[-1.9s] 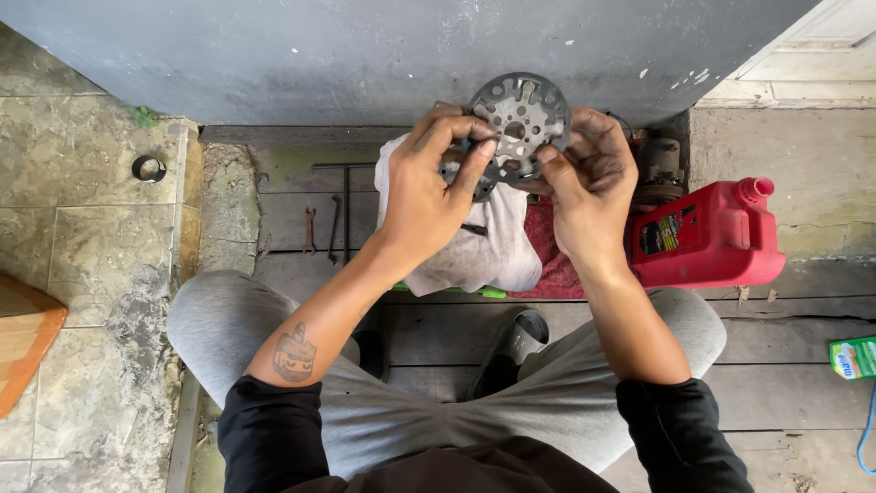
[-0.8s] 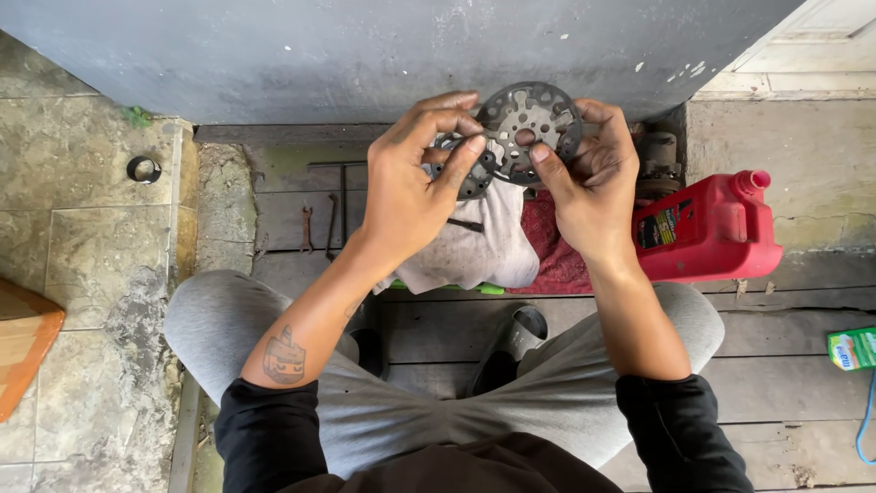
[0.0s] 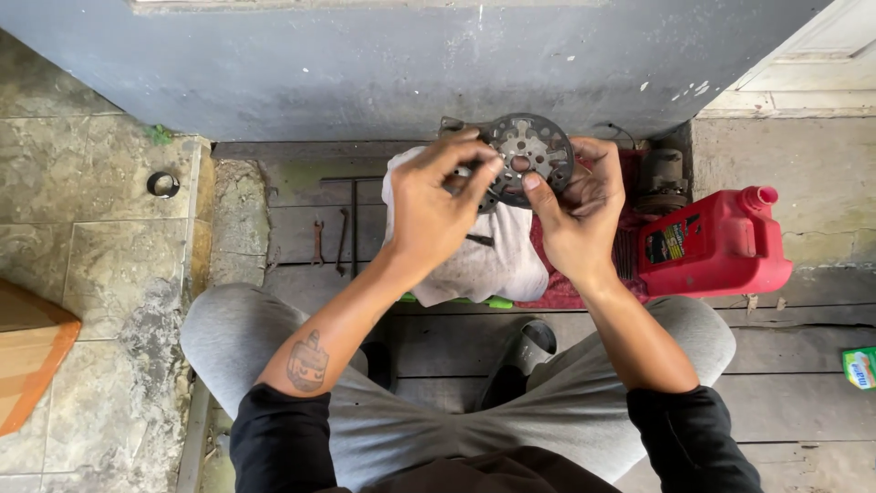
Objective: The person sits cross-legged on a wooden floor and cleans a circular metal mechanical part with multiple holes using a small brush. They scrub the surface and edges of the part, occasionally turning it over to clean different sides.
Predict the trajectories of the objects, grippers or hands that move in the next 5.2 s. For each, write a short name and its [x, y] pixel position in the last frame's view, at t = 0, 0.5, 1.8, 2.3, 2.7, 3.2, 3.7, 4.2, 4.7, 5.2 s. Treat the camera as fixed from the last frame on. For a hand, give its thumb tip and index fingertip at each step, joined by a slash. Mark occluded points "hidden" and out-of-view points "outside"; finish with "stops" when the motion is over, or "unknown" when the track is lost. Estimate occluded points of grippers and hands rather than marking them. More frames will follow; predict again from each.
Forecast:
round perforated metal plate: [524, 160] [526, 161] [538, 150] [540, 155] [537, 156] [536, 150] [545, 143] [548, 141] [540, 150] [536, 156]
left hand: [493, 157]/[490, 150] [495, 156]/[493, 153] [510, 179]/[503, 173] [507, 175]/[501, 171] [500, 176]/[499, 172] [498, 171]/[497, 169] [478, 154]/[474, 144] [499, 176]/[497, 156] [501, 176]/[493, 154] [500, 180]/[491, 178]
right hand: [528, 173]/[563, 141] [528, 174]/[563, 141] [545, 160]/[580, 136] [544, 167]/[584, 149] [540, 167]/[580, 152] [543, 166]/[581, 153] [555, 155]/[592, 141] [558, 158]/[599, 139] [549, 166]/[590, 149] [543, 170]/[583, 150]

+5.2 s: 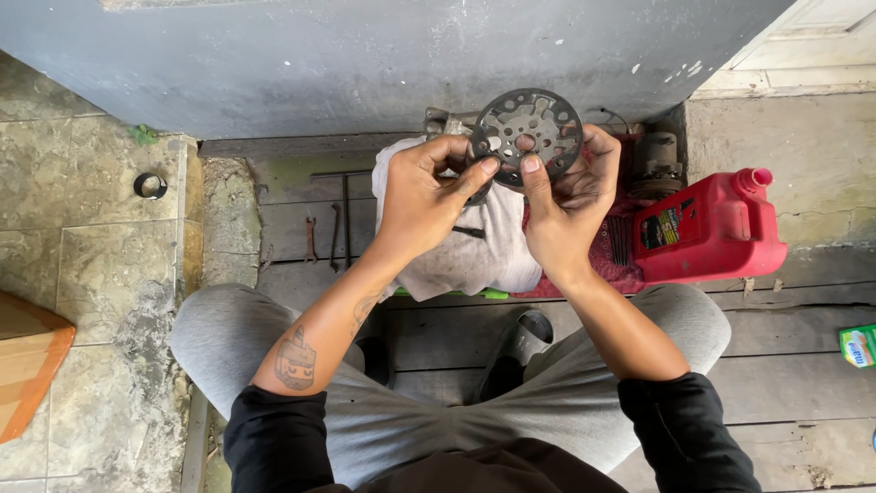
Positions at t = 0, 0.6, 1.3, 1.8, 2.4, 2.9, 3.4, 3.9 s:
round perforated metal plate: [528, 138] [522, 140] [518, 142] [516, 136] [497, 138] [494, 122] [492, 115] [472, 134]
left hand: [491, 165]/[482, 163] [490, 167]/[483, 163] [482, 168]/[478, 162] [497, 161]/[461, 95] [463, 135]/[456, 104] [449, 128]/[445, 108] [445, 122]/[440, 116] [494, 153]/[482, 155]
right hand: [536, 153]/[576, 131] [531, 156]/[572, 133] [527, 160]/[566, 137] [515, 160]/[555, 123] [497, 180]/[531, 108] [512, 164]/[521, 125] stops

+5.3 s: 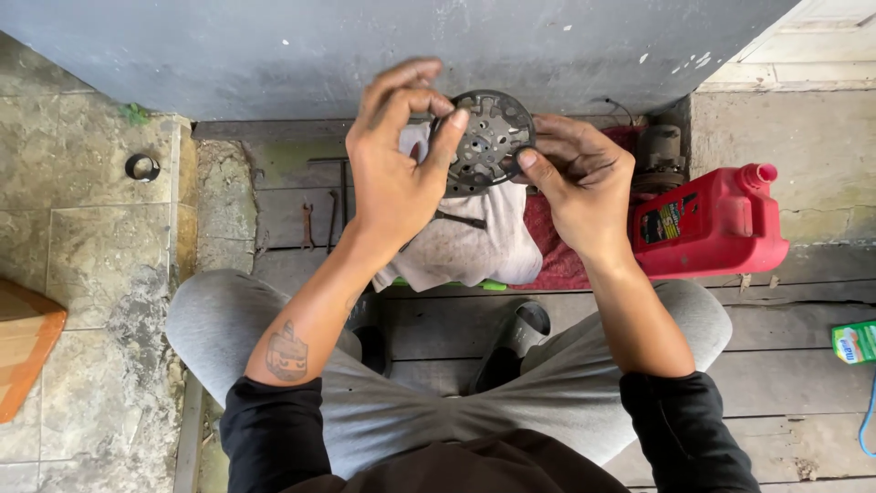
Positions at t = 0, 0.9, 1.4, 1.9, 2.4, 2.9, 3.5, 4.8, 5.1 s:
round perforated metal plate: [482, 140] [489, 142] [481, 152] [485, 152] [483, 155] [495, 132] [503, 119] [496, 121] [533, 94]
left hand: [466, 118]/[450, 120] [493, 139]/[492, 135] [489, 133]/[491, 129] [490, 134]/[489, 130] [496, 143]/[501, 141] [492, 143]/[492, 137] [497, 151]/[495, 141] [476, 136]/[470, 125] [501, 156]/[498, 138]
right hand: [523, 159]/[537, 122] [514, 162]/[539, 125] [505, 172]/[525, 138] [512, 173]/[527, 141] [507, 173]/[523, 140] [520, 157]/[545, 108] [524, 160]/[553, 102] [536, 149]/[535, 113] [554, 142]/[570, 107]

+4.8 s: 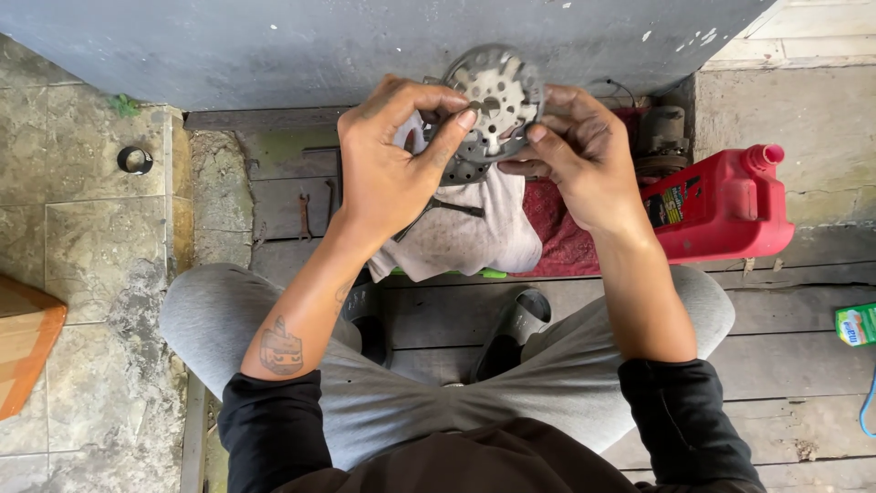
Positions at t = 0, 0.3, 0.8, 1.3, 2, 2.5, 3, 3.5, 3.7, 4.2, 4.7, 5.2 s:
round perforated metal plate: [490, 104] [528, 75] [546, 86] [536, 99] [537, 96] [531, 100] [536, 102] [537, 97] [534, 101] [543, 91] [553, 81] [553, 81]
left hand: [469, 120]/[462, 108] [495, 141]/[492, 122] [494, 139]/[461, 92] [495, 145]/[492, 125] [486, 131]/[482, 96] [491, 143]/[481, 98] [494, 138]/[438, 55] [487, 133]/[417, 64] [480, 127]/[409, 63] [435, 99]/[439, 69] [462, 113]/[463, 94] [475, 131]/[477, 93]
right hand: [532, 133]/[530, 95] [551, 126]/[567, 88] [537, 130]/[546, 90] [518, 139]/[539, 100] [519, 137]/[540, 103] [515, 139]/[537, 100] [519, 142]/[541, 103] [519, 136]/[543, 95] [519, 139]/[541, 102] [530, 131]/[551, 86] [566, 113]/[570, 98] [566, 113]/[572, 95]

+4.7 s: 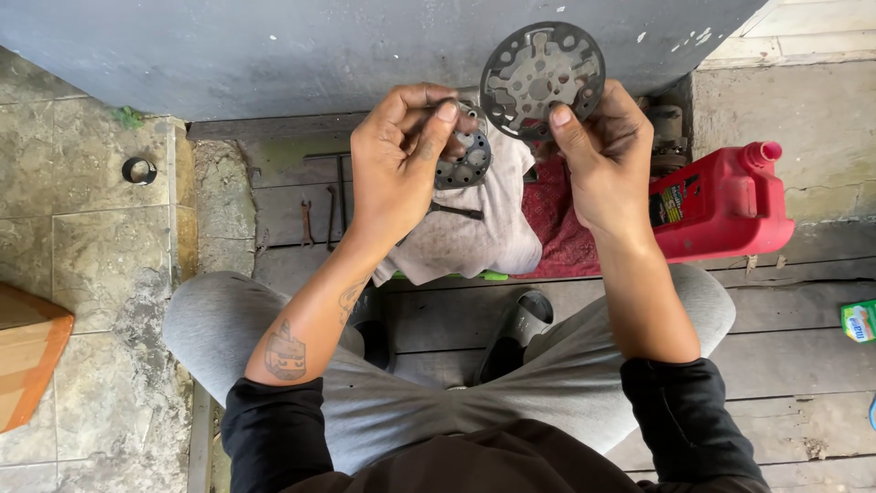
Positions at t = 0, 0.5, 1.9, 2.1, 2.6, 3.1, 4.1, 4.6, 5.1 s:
round perforated metal plate: [542, 82] [542, 82] [528, 100] [529, 99] [533, 94] [547, 87] [524, 105] stops
left hand: [453, 116]/[454, 97] [467, 133]/[467, 97] [480, 134]/[482, 127] [478, 136]/[477, 117] [482, 134]/[479, 110] [479, 142]/[461, 73] [470, 127]/[462, 90] [477, 139]/[429, 59] [485, 145]/[420, 59]
right hand: [556, 113]/[559, 98] [556, 114]/[562, 95] [535, 136]/[545, 115] [537, 136]/[546, 115] [541, 131]/[551, 116] [556, 120]/[565, 100] [537, 135]/[546, 115] stops

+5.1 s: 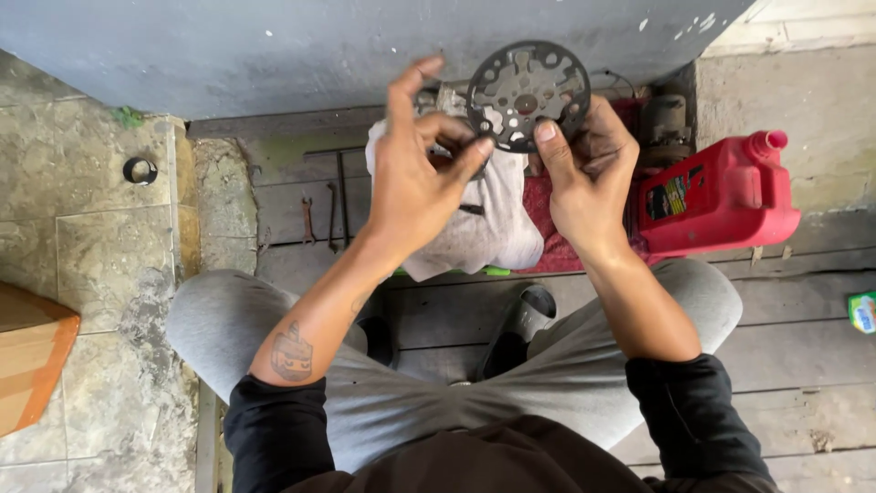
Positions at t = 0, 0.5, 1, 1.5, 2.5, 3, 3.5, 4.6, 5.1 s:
round perforated metal plate: [528, 97] [525, 98] [529, 100] [541, 83] [536, 102] [537, 102] [514, 135] [524, 130] [518, 136]
left hand: [484, 140]/[417, 53] [468, 127]/[395, 45] [488, 142]/[422, 66] [494, 150]/[440, 61] [468, 125]/[468, 116] [455, 118]/[449, 99] [469, 126]/[461, 120] [452, 126]/[448, 101] [465, 130]/[459, 115]
right hand: [540, 127]/[549, 113] [535, 130]/[543, 117] [539, 128]/[546, 117] [550, 117]/[558, 96] [527, 130]/[542, 86] [528, 130]/[544, 88] [508, 164]/[522, 116] [515, 157]/[534, 113] [518, 165]/[522, 123]

